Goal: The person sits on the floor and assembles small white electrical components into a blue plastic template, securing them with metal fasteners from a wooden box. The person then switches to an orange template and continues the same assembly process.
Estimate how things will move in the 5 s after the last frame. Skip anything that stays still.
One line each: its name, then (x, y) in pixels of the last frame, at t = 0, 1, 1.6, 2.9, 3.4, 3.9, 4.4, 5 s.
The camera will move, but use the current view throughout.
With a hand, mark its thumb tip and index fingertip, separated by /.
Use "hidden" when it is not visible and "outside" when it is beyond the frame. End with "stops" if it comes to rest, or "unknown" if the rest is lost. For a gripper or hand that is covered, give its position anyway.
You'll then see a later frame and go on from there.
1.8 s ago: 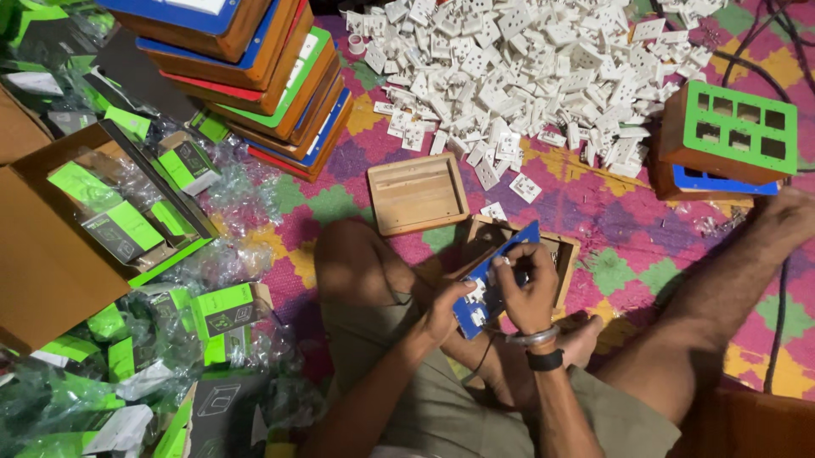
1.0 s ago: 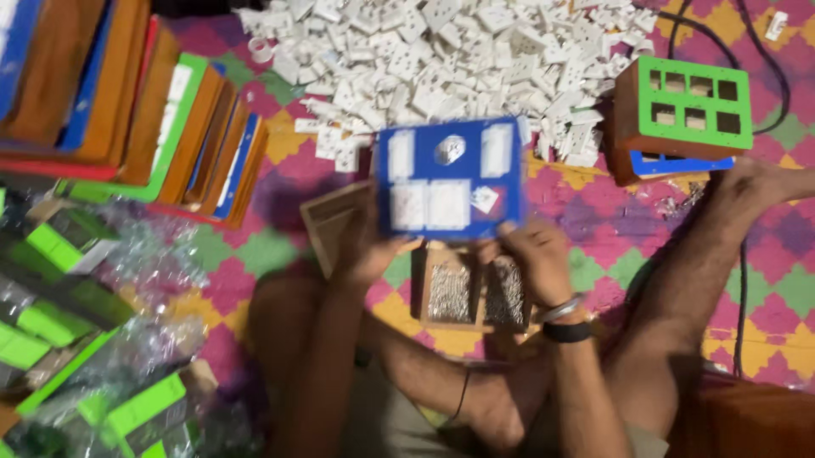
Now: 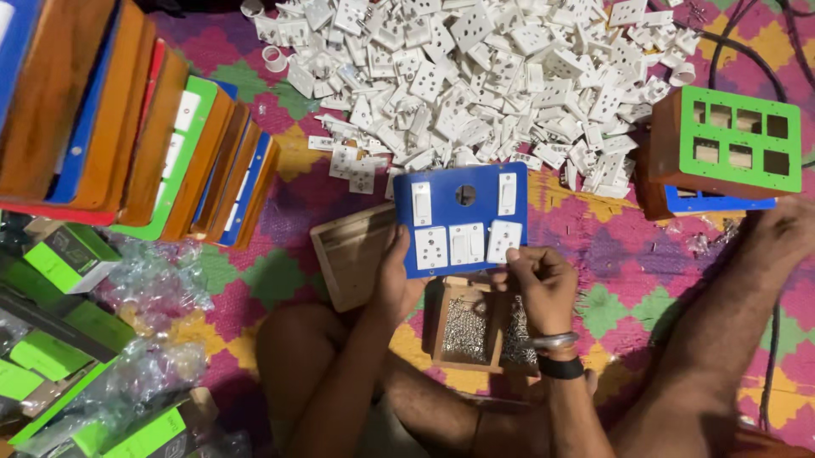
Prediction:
blue plastic faceplate: (461, 219) (466, 226) (476, 235) (479, 235) (478, 236) (473, 237) (480, 246) (485, 246)
white socket module: (504, 240) (507, 249) (513, 258) (516, 258) (511, 258) (508, 255) (513, 269) (517, 270)
left hand: (402, 230)/(418, 208) (410, 234)/(419, 204) (419, 240)/(431, 210) (419, 238)/(430, 210) (424, 239)/(434, 212) (424, 237)/(434, 209) (427, 244)/(440, 215) (429, 246)/(443, 219)
right hand: (515, 256)/(517, 259) (524, 334)/(525, 315) (524, 285)/(520, 274) (516, 342)/(521, 334) (546, 336)/(539, 343) (518, 314)/(520, 309) (545, 265)/(542, 255) (524, 261)/(528, 256)

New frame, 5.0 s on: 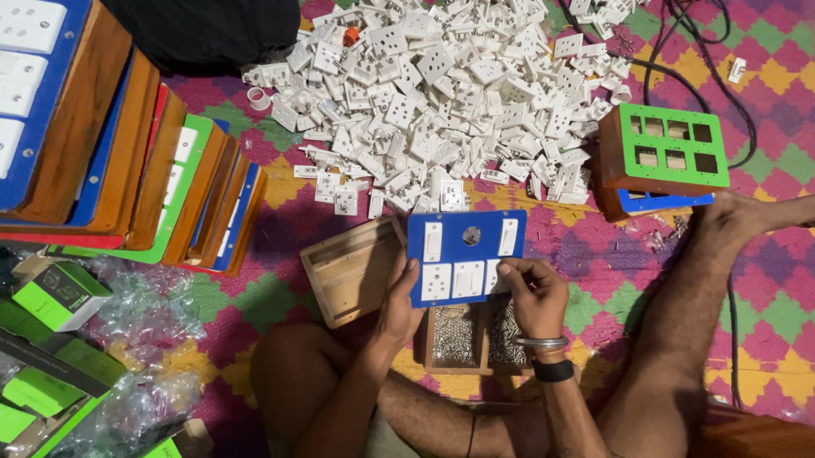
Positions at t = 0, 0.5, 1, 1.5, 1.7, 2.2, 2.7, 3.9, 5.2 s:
blue plastic faceplate: (466, 257) (464, 255) (470, 268) (447, 289) (418, 290) (396, 269) (425, 275) (439, 288) (441, 289)
white socket module: (498, 276) (499, 276) (503, 282) (436, 260) (406, 250) (378, 229) (414, 239) (439, 255) (439, 255)
left hand: (413, 260)/(424, 234) (405, 256)/(417, 231) (474, 343)/(475, 281) (429, 342)/(438, 286) (383, 321)/(404, 269) (347, 289)/(368, 256) (382, 290)/(409, 267) (400, 308)/(419, 252) (401, 306)/(422, 252)
right hand: (503, 268)/(507, 264) (502, 261)/(516, 257) (526, 273)/(525, 246) (467, 240)/(464, 262) (418, 224)/(408, 208) (443, 358)/(456, 342) (462, 350)/(462, 347) (467, 266)/(463, 262) (456, 281)/(470, 258)

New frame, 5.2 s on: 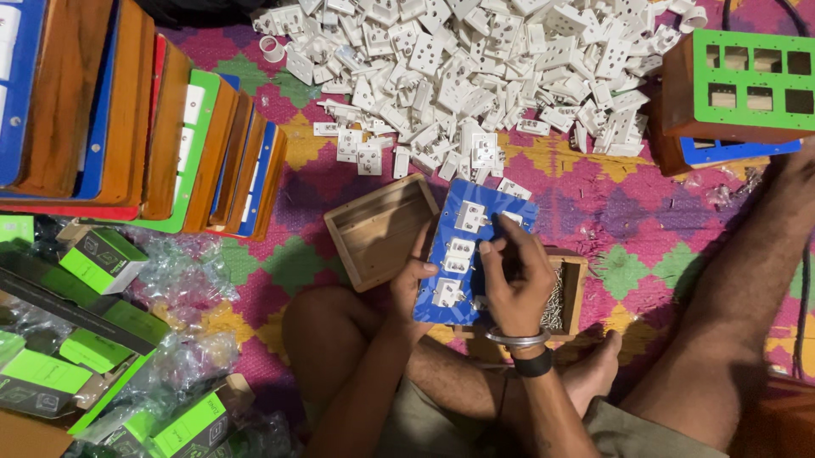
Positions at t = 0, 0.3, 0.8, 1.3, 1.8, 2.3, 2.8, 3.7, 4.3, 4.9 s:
blue plastic faceplate: (471, 252) (470, 252) (462, 246) (452, 238) (476, 260) (476, 265) (480, 272) (413, 217) (396, 227) (388, 138)
shallow wooden switch box: (381, 232) (381, 232) (381, 232) (381, 232) (381, 232) (381, 232) (381, 232) (381, 232) (404, 243) (400, 176)
white socket module: (470, 216) (467, 216) (451, 205) (444, 199) (488, 225) (491, 234) (501, 237) (417, 190) (425, 229) hidden
left hand: (429, 270)/(451, 213) (425, 266)/(446, 214) (412, 257)/(437, 217) (409, 251)/(425, 201) (448, 276)/(470, 219) (455, 277)/(475, 224) (463, 286)/(483, 229) (404, 254)/(399, 199) (400, 275)/(406, 205) (381, 213)/(338, 108)
right hand: (487, 245)/(504, 220) (488, 254)/(500, 225) (520, 267)/(518, 262) (472, 327)/(478, 309) (516, 234)/(515, 221) (503, 230)/(501, 219) (510, 214)/(518, 216) (617, 246)/(618, 243) (591, 286)/(585, 285) (551, 229)/(553, 229)

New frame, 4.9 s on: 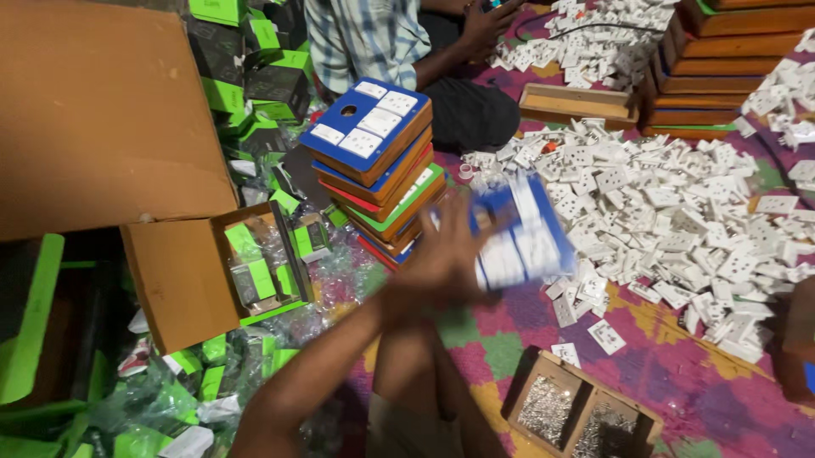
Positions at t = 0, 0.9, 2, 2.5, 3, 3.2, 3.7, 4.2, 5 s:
blue plastic faceplate: (516, 233) hidden (336, 102) stops
shallow wooden switch box: (516, 244) hidden (366, 122) stops
orange plastic faceplate: hidden outside outside outside outside outside outside outside (496, 295)
shallow slatted wooden switch box: hidden outside (524, 443) (456, 290) (442, 274) (437, 271) (432, 267) (435, 264) (424, 261)
right hand: (638, 415)/(641, 418) outside outside outside outside outside outside/(622, 451) outside/(604, 444) (571, 354)/(580, 354)

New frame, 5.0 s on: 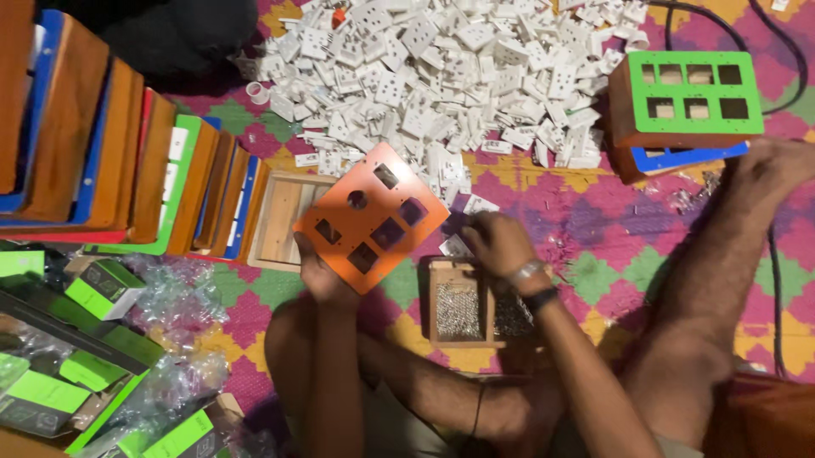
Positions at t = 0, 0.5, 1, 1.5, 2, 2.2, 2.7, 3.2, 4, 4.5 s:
orange plastic faceplate: (372, 218) (359, 211) (337, 215) (318, 226) (309, 241) (310, 241) (337, 219) (347, 210) (379, 206) (387, 207)
left hand: (297, 234)/(330, 204) (283, 237)/(322, 203) (265, 252)/(299, 211) (259, 269)/(283, 224) (249, 290)/(271, 247) (251, 288)/(274, 245) (269, 262)/(292, 225) (280, 245)/(311, 212) (311, 225)/(348, 197) (319, 221)/(349, 197)
right hand: (464, 230)/(472, 223) (491, 211)/(492, 207) (409, 141)/(415, 94) (321, 122)/(309, 96) (309, 127)/(314, 113) (375, 143)/(364, 120) (504, 164)/(483, 133) (444, 155)/(440, 131) (476, 161)/(479, 150) (443, 166)/(442, 152)

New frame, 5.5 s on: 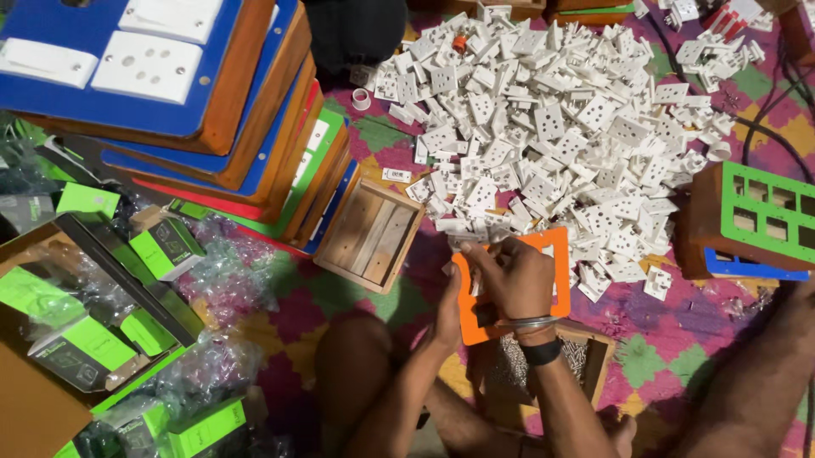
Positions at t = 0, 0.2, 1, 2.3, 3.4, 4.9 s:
orange plastic faceplate: (512, 285) (517, 283) (505, 295) (473, 277) (535, 329) (501, 292)
white switch module: (474, 274) (476, 271) (465, 281) (430, 268) (496, 316) (461, 287)
left hand: (452, 266)/(491, 254) (449, 264)/(492, 260) (442, 270)/(481, 263) (415, 269)/(442, 255) (470, 306)/(515, 315) (451, 282)/(474, 275)
right hand: (467, 247)/(488, 265) (480, 245)/(495, 249) (559, 305)/(583, 282) (601, 374)/(608, 362) (522, 362)/(527, 349) outside

